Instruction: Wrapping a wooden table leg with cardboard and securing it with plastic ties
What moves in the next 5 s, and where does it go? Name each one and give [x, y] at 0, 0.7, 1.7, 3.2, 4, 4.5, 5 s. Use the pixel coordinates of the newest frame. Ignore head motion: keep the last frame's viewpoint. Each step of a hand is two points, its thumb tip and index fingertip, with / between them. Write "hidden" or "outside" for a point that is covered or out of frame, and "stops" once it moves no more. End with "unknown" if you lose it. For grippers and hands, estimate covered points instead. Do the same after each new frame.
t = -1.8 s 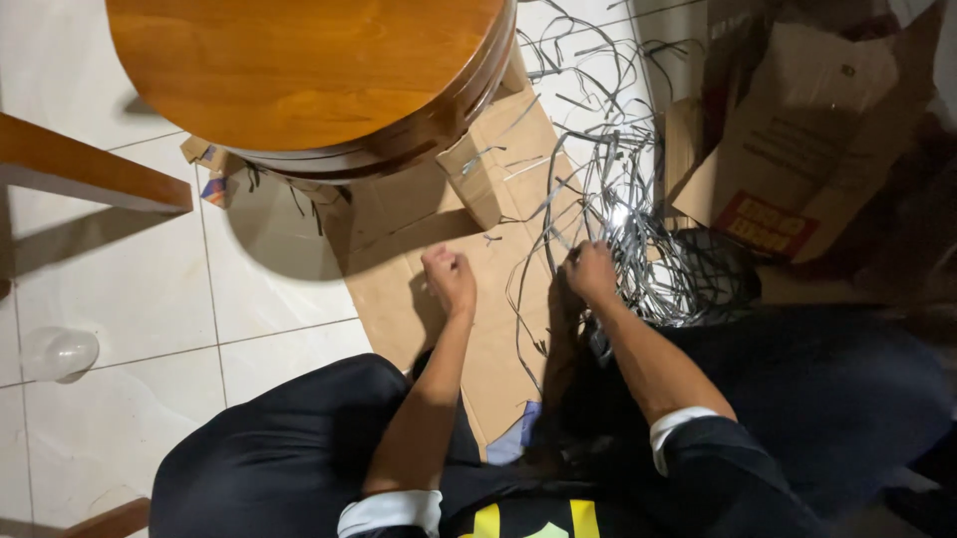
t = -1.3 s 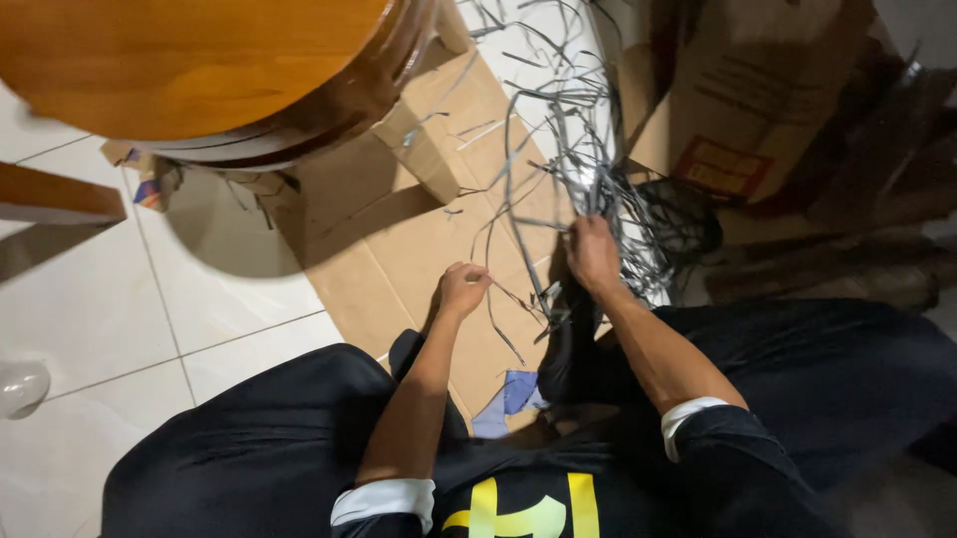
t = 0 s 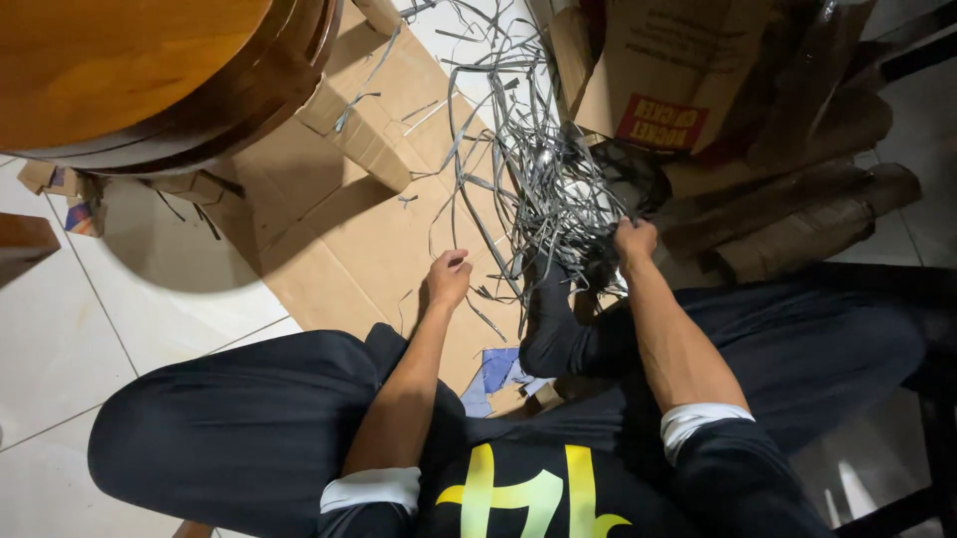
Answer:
tangled bundle of gray plastic ties: [561, 191] [549, 172] [550, 184] [573, 183] [569, 195] stops
left hand: [469, 265]/[466, 251] [502, 220]/[503, 209] [412, 207]/[420, 224] [554, 223]/[565, 228] [524, 235]/[525, 237] [510, 235]/[513, 237] [508, 258]/[506, 261]
right hand: [623, 217]/[625, 219] [581, 195]/[560, 201] [561, 223]/[564, 217] [747, 153]/[737, 177] [576, 263]/[578, 264] [568, 260]/[571, 261] [557, 257]/[565, 257]

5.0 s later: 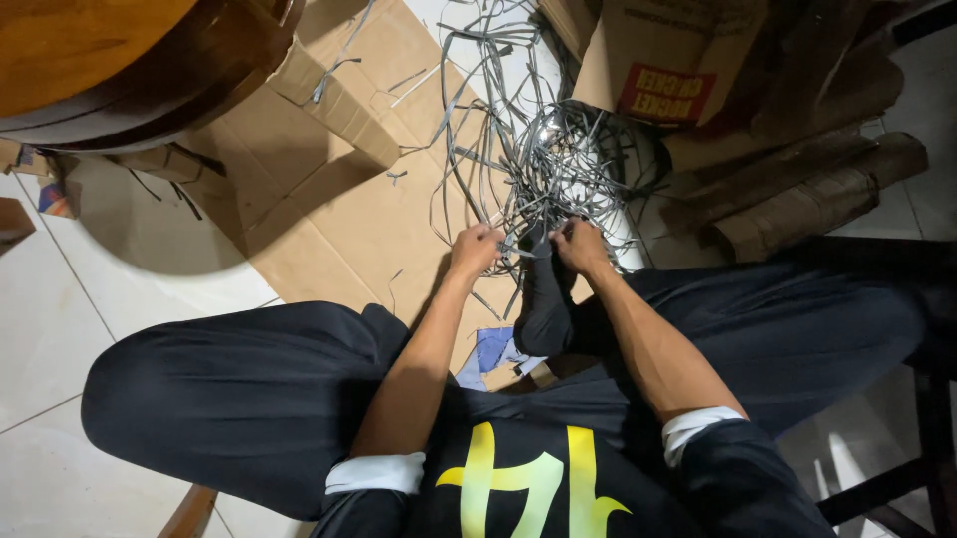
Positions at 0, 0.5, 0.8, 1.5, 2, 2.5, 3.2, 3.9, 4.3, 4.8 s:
left hand: [502, 234]/[501, 238] [501, 173]/[508, 168] [510, 185]/[515, 183] [501, 204]/[505, 204] [491, 227]/[491, 225] [497, 220]/[505, 224] [546, 95]/[483, 17] [421, 177]/[428, 194] [444, 221]/[449, 218] [436, 244]/[440, 237]
right hand: [553, 233]/[561, 233] [660, 127]/[654, 128] [700, 122]/[690, 121] [558, 204]/[557, 204] [524, 185]/[533, 173] [694, 23]/[705, 31] [652, 24]/[642, 50] [615, 67]/[631, 75] [592, 140]/[572, 121] [504, 167]/[504, 175]

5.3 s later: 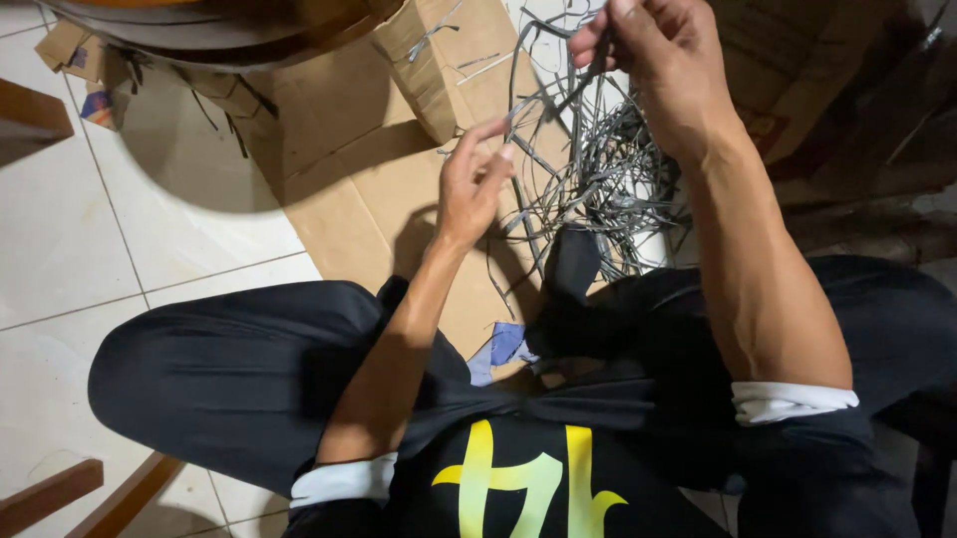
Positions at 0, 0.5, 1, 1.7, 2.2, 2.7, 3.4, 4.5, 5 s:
gray plastic tie strip: [561, 97] [570, 147] [484, 130] [435, 81] [422, 71] [429, 86] [410, 112] [430, 125] [427, 133]
left hand: [510, 149]/[505, 121] [533, 224]/[529, 242] [424, 161]/[421, 137] [425, 70]/[413, 91] [418, 55]/[406, 85] [429, 80]/[416, 101] [395, 109]/[398, 114] [439, 155]/[443, 144] [410, 126]/[419, 121]
right hand: outside/[594, 32] outside [539, 63]/[528, 64] [436, 65]/[427, 81] [429, 77]/[434, 91] [421, 106]/[422, 97] [411, 104]/[432, 86] [428, 105]/[423, 115] [427, 110]/[423, 123]

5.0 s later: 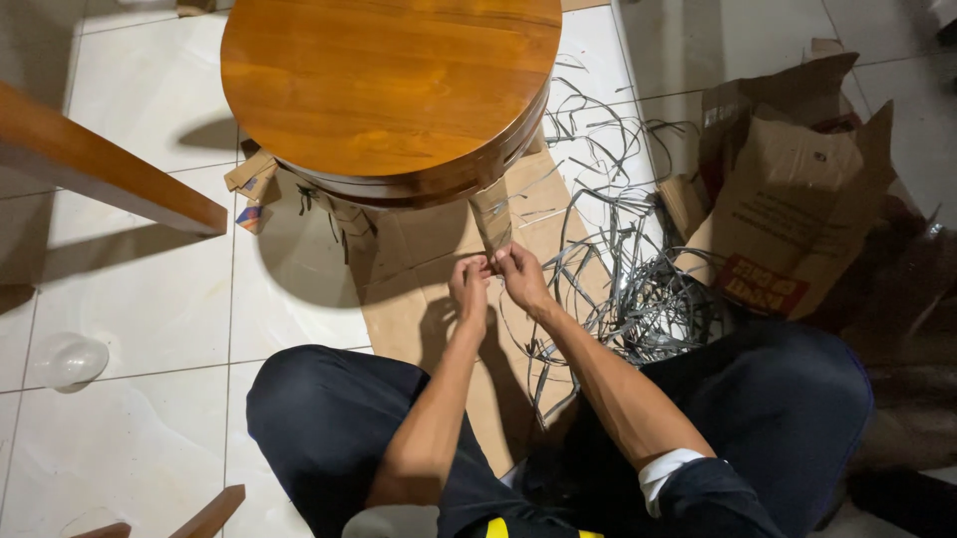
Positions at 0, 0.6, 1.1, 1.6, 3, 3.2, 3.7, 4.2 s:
gray plastic tie strip: [490, 267] [496, 250] [498, 262] [491, 274] [510, 265] [506, 266] [498, 250] [493, 248]
left hand: [477, 261]/[484, 258] [501, 238]/[503, 244] [492, 246]/[493, 246] [487, 243]/[488, 247] [496, 253]/[504, 265] [482, 252]/[492, 259] [468, 256]/[475, 262] [449, 254]/[452, 257]
right hand: [494, 251]/[489, 260] [497, 251]/[495, 259] [501, 260]/[500, 268] [495, 269]/[495, 277] [516, 255]/[516, 277] [521, 255]/[517, 275] [529, 235]/[531, 256] [528, 235]/[533, 256]

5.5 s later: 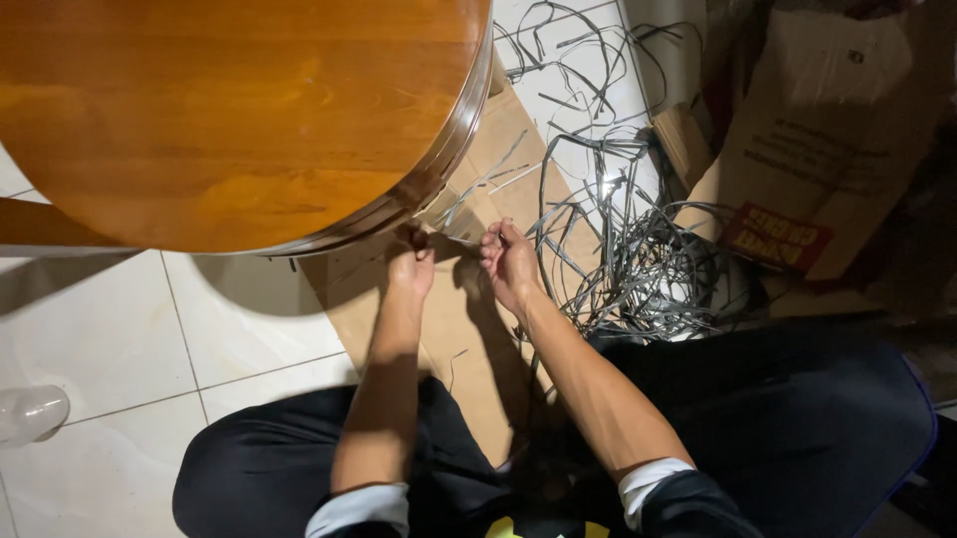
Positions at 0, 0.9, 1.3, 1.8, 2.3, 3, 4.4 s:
gray plastic tie strip: [461, 239] [474, 247] [472, 245] [476, 253] [455, 246] [478, 242] [462, 204]
left hand: [406, 228]/[409, 229] [455, 234]/[459, 237] [453, 234]/[459, 239] [466, 247]/[467, 250] [456, 249]/[454, 244] [471, 248]/[463, 241] [459, 239]/[456, 235]
right hand: [505, 219]/[489, 228] [506, 215]/[492, 234] [506, 224]/[490, 233] [491, 228]/[488, 225] [459, 253]/[458, 247] [481, 231]/[480, 231] [461, 156]/[467, 156]

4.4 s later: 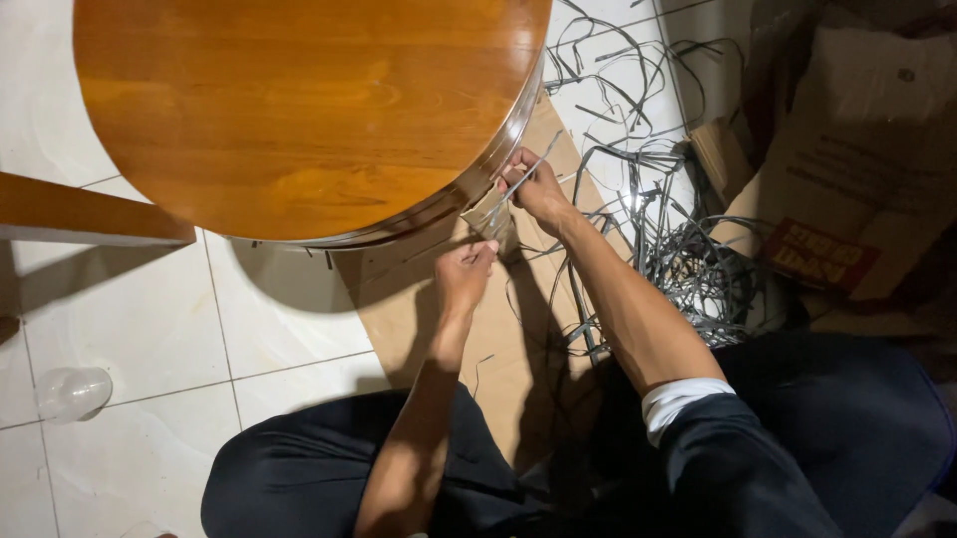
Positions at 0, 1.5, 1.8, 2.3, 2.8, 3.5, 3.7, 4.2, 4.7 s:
gray plastic tie strip: [498, 212] [507, 234] [507, 232] [509, 229] [511, 225] [507, 226] [508, 223] [510, 222] [523, 256]
left hand: [493, 246]/[490, 242] [507, 223]/[508, 227] [503, 221]/[504, 236] [507, 221]/[506, 235] [509, 218]/[506, 226] [512, 231]/[501, 231] [513, 230]/[502, 226] [506, 233]/[503, 233] [472, 288]/[472, 293]
right hand: [500, 165]/[505, 165] [514, 236]/[515, 237] [503, 233]/[503, 234] [503, 222]/[502, 222] [511, 217]/[506, 218] [509, 218]/[506, 225] [509, 218]/[507, 225] [515, 197]/[519, 204] [568, 272]/[578, 270]

